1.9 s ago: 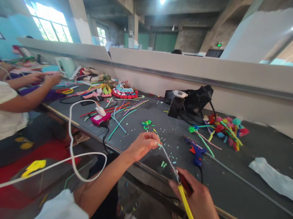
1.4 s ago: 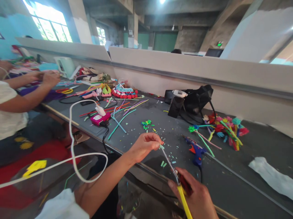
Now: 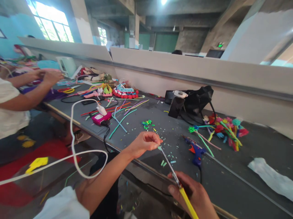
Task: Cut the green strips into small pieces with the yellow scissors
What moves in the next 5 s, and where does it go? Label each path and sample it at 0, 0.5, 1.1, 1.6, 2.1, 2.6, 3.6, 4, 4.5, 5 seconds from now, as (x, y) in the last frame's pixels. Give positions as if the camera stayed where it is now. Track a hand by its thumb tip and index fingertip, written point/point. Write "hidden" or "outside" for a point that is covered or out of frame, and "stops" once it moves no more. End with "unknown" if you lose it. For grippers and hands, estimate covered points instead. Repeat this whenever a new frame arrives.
yellow-handled scissors: (179, 186) (181, 186) (187, 178) (200, 170) (194, 170) (189, 167) (196, 164) (196, 165) (186, 168) (178, 166)
short light green strip: (159, 147) (160, 147) (157, 137) hidden hidden hidden hidden hidden hidden hidden
short light green strip: (163, 162) (163, 162) (163, 162) (163, 162) (163, 160) (168, 160) (180, 160) (181, 164) (168, 137) (165, 135)
left hand: (159, 147)/(157, 146) (159, 147)/(157, 145) (157, 138)/(156, 138) (161, 151)/(160, 152) (161, 163)/(160, 162) (165, 158)/(165, 159) (177, 163)/(177, 163) (179, 163)/(178, 165) (170, 142)/(168, 142) (166, 139)/(165, 139)
right hand: (170, 185)/(168, 179) (170, 185)/(168, 181) (174, 176)/(174, 174) (186, 166)/(185, 162) (181, 165)/(182, 163) (176, 164)/(177, 158) (183, 158)/(186, 152) (184, 159)/(187, 153) (180, 162)/(184, 156) (175, 165)/(177, 157)

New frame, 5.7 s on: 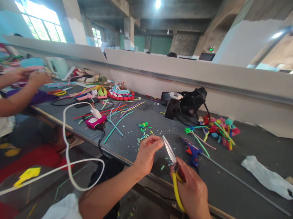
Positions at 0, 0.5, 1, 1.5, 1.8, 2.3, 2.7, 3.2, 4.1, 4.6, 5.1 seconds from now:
yellow-handled scissors: (176, 169) (175, 170) (173, 170) (173, 172) (177, 171) (191, 170) (191, 172) (193, 171) (174, 170) stops
short light green strip: (163, 138) (163, 139) (162, 139) (163, 138) (162, 139) (170, 155) (176, 170) (172, 159) (164, 140) stops
left hand: (164, 143)/(163, 143) (163, 143)/(163, 144) (163, 143)/(162, 144) (163, 144)/(162, 145) (163, 144)/(163, 146) (177, 179)/(174, 178) (174, 172)/(174, 172) (175, 170)/(174, 170) (164, 143)/(162, 148) (165, 142)/(164, 145) (165, 141)/(163, 147)
right hand: (174, 169)/(175, 160) (175, 169)/(174, 161) (174, 170)/(172, 161) (173, 170)/(170, 163) (172, 167)/(172, 163) (180, 164)/(182, 158) (179, 166)/(183, 158) (179, 165)/(183, 156) (171, 167)/(174, 160) (174, 167)/(173, 159) (174, 168)/(173, 161)

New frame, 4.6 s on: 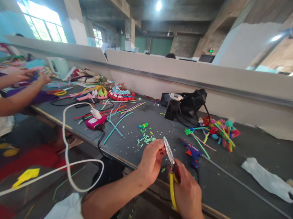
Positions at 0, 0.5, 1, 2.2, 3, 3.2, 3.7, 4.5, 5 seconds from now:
yellow-handled scissors: (173, 171) (173, 172) (173, 171) (173, 172) (197, 171) (197, 171) (186, 172) (174, 173) (174, 174)
left hand: (165, 143)/(164, 146) (165, 143)/(163, 148) (164, 143)/(163, 147) (165, 143)/(164, 148) (176, 169)/(178, 170) (179, 170)/(180, 172) (169, 149)/(168, 150) (165, 144)/(165, 146) (165, 145)/(164, 146)
right hand: (174, 169)/(173, 160) (174, 170)/(173, 162) (173, 167)/(172, 164) (174, 171)/(171, 164) (182, 164)/(185, 156) (182, 165)/(185, 158) (178, 165)/(179, 160) (171, 169)/(170, 166) (172, 171)/(170, 169)

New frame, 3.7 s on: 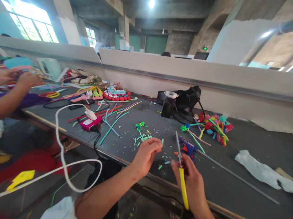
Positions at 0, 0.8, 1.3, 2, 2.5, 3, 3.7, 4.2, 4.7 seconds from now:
yellow-handled scissors: (181, 168) (170, 169) (170, 171) (169, 170) (170, 171) (194, 167) (194, 166) (193, 166) (170, 169)
short light green strip: (163, 141) (159, 138) (159, 138) (158, 137) (160, 139) (175, 164) (175, 165) (175, 164) (158, 138)
left hand: (164, 147)/(163, 147) (160, 142)/(160, 143) (160, 142)/(159, 143) (159, 142)/(159, 143) (161, 143)/(160, 145) (172, 168)/(173, 169) (173, 168)/(173, 168) (172, 166)/(172, 167) (159, 142)/(158, 144)
right hand: (173, 162)/(175, 156) (167, 166)/(166, 163) (168, 168)/(166, 166) (166, 167)/(166, 164) (166, 167)/(166, 169) (180, 160)/(183, 153) (177, 160)/(183, 154) (178, 160)/(182, 155) (166, 166)/(168, 161)

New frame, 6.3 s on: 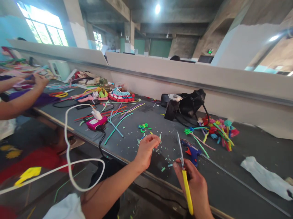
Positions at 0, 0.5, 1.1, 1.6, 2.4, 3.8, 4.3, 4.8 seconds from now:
yellow-handled scissors: (184, 171) (194, 176) outside outside outside outside outside outside
short light green strip: (160, 137) (153, 135) (149, 188) (147, 213) outside hidden hidden hidden
short light green strip: (163, 169) (163, 169) (163, 169) (163, 169) (163, 169) (165, 170) (164, 183) (163, 205)
left hand: (160, 141)/(159, 143) (155, 139)/(153, 141) (151, 197)/(147, 207) outside outside (165, 173)/(165, 175) (163, 189)/(164, 193) (165, 216)/(161, 218)
right hand: (176, 164)/(177, 164) (184, 170)/(186, 168) outside/(160, 213) outside outside outside outside outside

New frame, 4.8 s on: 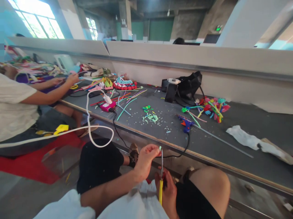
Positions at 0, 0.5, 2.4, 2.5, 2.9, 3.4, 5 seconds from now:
yellow-handled scissors: (162, 179) (161, 179) hidden (164, 179) (159, 179) (160, 179) (168, 179)
short light green strip: (160, 148) (161, 150) (158, 167) (156, 155) (158, 149) (159, 150) (157, 161)
left hand: (161, 151)/(159, 153) (161, 152)/(160, 155) (156, 169)/(156, 171) (155, 159)/(155, 161) (158, 153)/(156, 154) (158, 154)/(158, 156) (156, 165)/(155, 166)

